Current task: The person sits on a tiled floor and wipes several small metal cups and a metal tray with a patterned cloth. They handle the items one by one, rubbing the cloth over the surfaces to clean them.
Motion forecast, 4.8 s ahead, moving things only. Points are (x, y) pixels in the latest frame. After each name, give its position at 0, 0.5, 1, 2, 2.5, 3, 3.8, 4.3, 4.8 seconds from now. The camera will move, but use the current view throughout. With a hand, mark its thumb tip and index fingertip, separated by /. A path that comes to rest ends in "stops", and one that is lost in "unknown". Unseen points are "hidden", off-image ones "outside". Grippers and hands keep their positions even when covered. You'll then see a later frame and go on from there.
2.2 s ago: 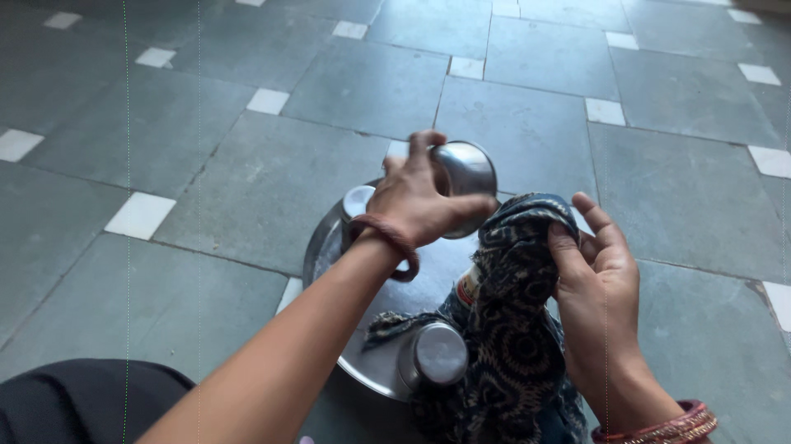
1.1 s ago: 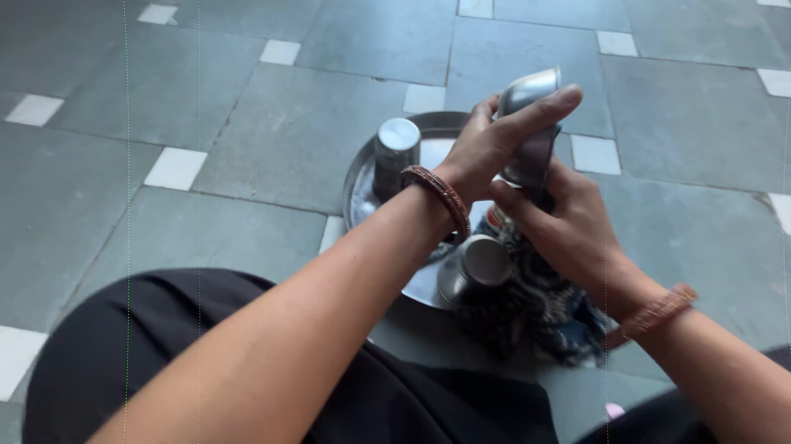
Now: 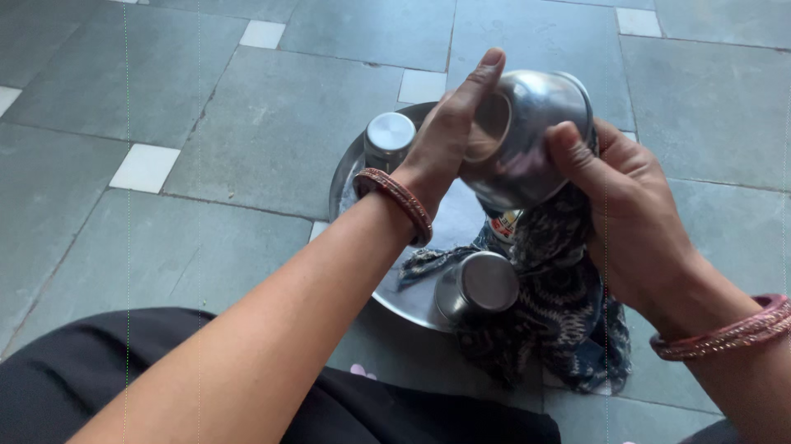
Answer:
small steel bowl: (529, 138) (528, 134) hidden hidden (560, 152) (562, 137) (567, 111) (507, 91) (574, 140)
dark patterned cloth: (554, 284) (557, 241) (520, 219) (524, 234) (554, 255) (511, 238) (572, 244) (522, 217) (578, 234)
left hand: (490, 62)/(507, 114) (537, 106)/(505, 110) (511, 164)/(534, 175) (483, 106)/(526, 129) (537, 121)/(561, 134) (492, 110)/(521, 111) (549, 121)/(552, 124) (507, 101)/(522, 108) (562, 147)/(566, 156)
right hand: (566, 127)/(529, 132) (659, 100)/(634, 87) (527, 162)/(519, 85) (519, 176)/(518, 111) (612, 116)/(574, 103) (517, 186)/(518, 99) (598, 136)/(593, 90) (529, 178)/(539, 88) (616, 106)/(595, 79)

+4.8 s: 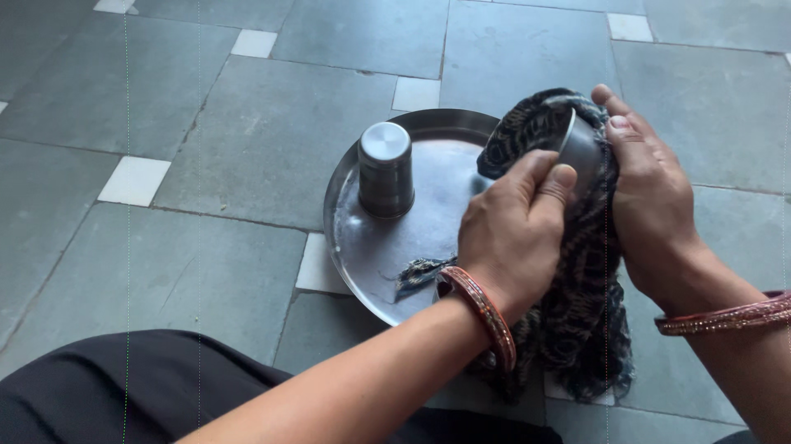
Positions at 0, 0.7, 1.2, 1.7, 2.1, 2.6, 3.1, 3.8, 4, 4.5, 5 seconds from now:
small steel bowl: (578, 158) (565, 94) (513, 78) (585, 131) (510, 100) (575, 170) (500, 127) (554, 170) (518, 150) (519, 141) (568, 176)
dark patterned cloth: (583, 253) (560, 271) (537, 252) (579, 272) (528, 275) (599, 277) (535, 317) (591, 288) (558, 294) (542, 320) (600, 290)
left hand: (566, 166)/(570, 174) (548, 112)/(558, 117) (504, 98)/(512, 107) (583, 156)/(586, 151) (522, 129)/(530, 120) (604, 207)/(600, 202) (526, 159)/(521, 153) (585, 207)/(581, 210) (546, 181)/(548, 181) (540, 169)/(546, 164) (597, 217)/(592, 223)
right hand: (621, 121)/(598, 92) (596, 134)/(548, 129) (574, 152)/(550, 98) (652, 107)/(597, 82) (534, 177)/(542, 99) (652, 113)/(604, 113) (529, 176)/(555, 115) (649, 114)/(605, 125) (586, 142)/(589, 121) (551, 155)/(589, 110) (669, 106)/(610, 130)

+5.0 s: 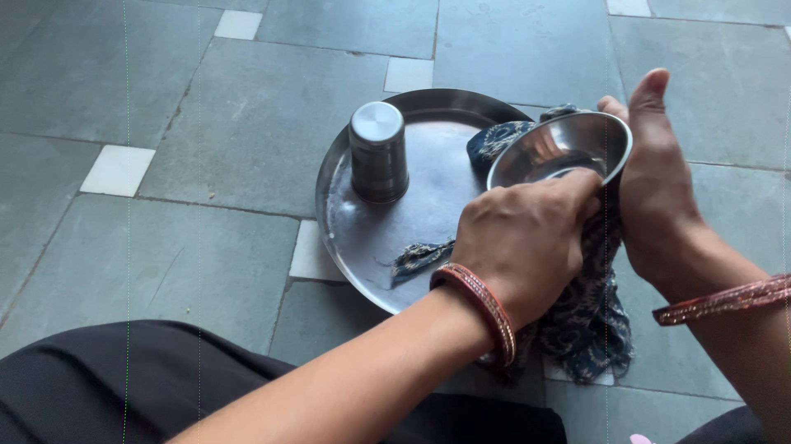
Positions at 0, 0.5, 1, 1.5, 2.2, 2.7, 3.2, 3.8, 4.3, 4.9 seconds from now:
small steel bowl: (560, 154) (486, 112) (572, 168) (496, 116) (581, 168) (490, 126) (600, 165) (551, 141) (528, 112) (541, 144)
dark patterned cloth: (591, 271) (515, 333) (594, 281) (526, 306) (597, 282) (522, 318) (595, 284) (558, 276) (546, 302) (557, 279)
left hand: (589, 196)/(584, 203) (520, 150)/(509, 144) (597, 219)/(595, 216) (519, 149)/(517, 150) (610, 219)/(602, 223) (516, 161)/(512, 158) (617, 209)/(617, 197) (520, 78)/(471, 108) (525, 31)/(564, 74) (487, 59)/(523, 105)
right hand: (665, 78)/(603, 108) (503, 171)/(536, 114) (695, 74)/(616, 114) (532, 146)/(555, 97) (715, 72)/(617, 115) (532, 156)/(550, 115) (740, 78)/(629, 120) (636, 105)/(581, 128) (485, 173)/(509, 79) (619, 68)/(556, 130)

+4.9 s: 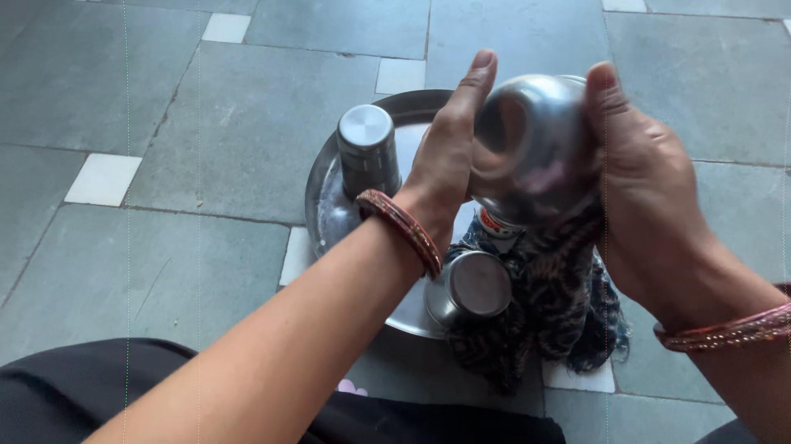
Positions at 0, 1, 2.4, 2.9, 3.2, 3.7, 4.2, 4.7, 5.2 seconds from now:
small steel bowl: (535, 148) hidden hidden (627, 46) hidden hidden hidden hidden hidden
dark patterned cloth: (554, 284) (517, 237) (489, 237) (515, 168) (543, 158) (589, 292) (527, 290) (491, 245) (461, 295)
left hand: (479, 65)/(518, 110) (481, 126)/(520, 151) (477, 77)/(475, 97) (621, 66)/(605, 83) outside outside unknown
right hand: (609, 72)/(549, 134) (492, 165)/(522, 62) (563, 120)/(503, 89) (739, 11)/(576, 43) outside unknown

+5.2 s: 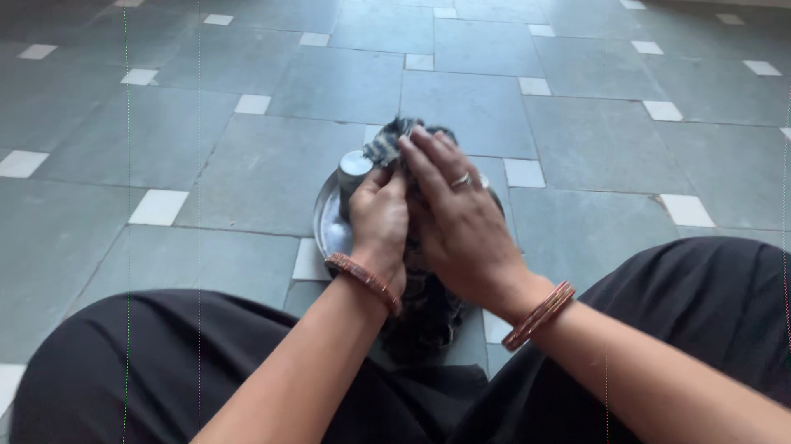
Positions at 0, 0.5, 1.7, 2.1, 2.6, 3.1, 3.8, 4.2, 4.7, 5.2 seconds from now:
small steel bowl: hidden (432, 170) hidden (493, 184) (436, 206) (490, 203) (448, 192) (486, 205) (419, 201) (490, 210)
dark patterned cloth: (418, 247) (435, 236) (444, 236) (481, 207) (445, 244) (483, 209) (452, 234) (477, 215) (438, 249) (475, 215)
left hand: (400, 161)/(416, 150) (429, 171)/(440, 173) (427, 200)/(434, 176) (483, 217)/(479, 205) (428, 208)/(429, 195) (487, 234)/(488, 223) (445, 210)/(447, 202) (483, 235)/(483, 224) (422, 198)/(422, 189) (488, 243)/(488, 231)
right hand: (421, 201)/(408, 140) (462, 175)/(452, 144) (453, 196)/(433, 164) (511, 145)/(502, 122) (453, 192)/(434, 167) (510, 151)/(503, 129) (477, 171)/(465, 146) (498, 164)/(493, 140) (442, 202)/(428, 182) (493, 161)/(493, 140)

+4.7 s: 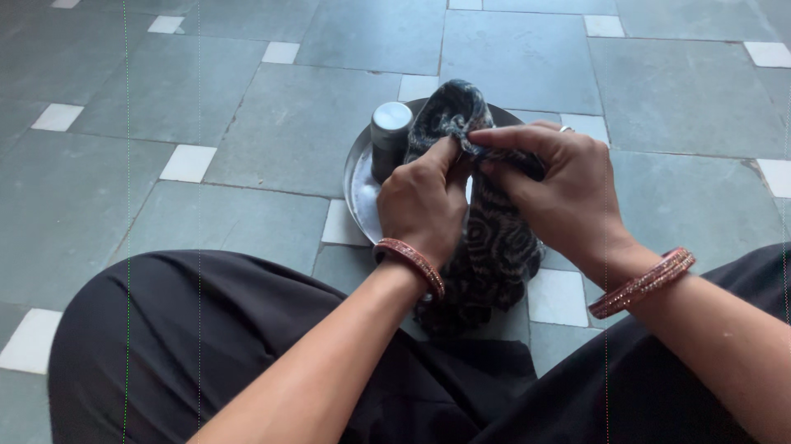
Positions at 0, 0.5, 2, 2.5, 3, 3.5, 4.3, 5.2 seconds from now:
small steel bowl: (462, 160) (551, 171) (490, 159) (495, 141) (527, 156) (477, 133) (471, 147) (544, 162)
dark patterned cloth: (482, 216) (529, 178) (498, 208) (500, 198) (518, 192) (488, 207) (490, 212) (532, 190)
left hand: (467, 156)/(467, 146) (545, 211)/(546, 197) (486, 175)/(488, 162) (500, 168)/(496, 157) (521, 195)/(524, 180) (479, 157)/(476, 150) (474, 166)/(474, 158) (536, 203)/(539, 191)
right hand: (490, 161)/(475, 137) (556, 112)/(557, 85) (527, 148)/(515, 120) (533, 125)/(524, 102) (557, 122)/(547, 98) (504, 151)/(491, 125) (499, 163)/(487, 137) (563, 113)/(555, 93)

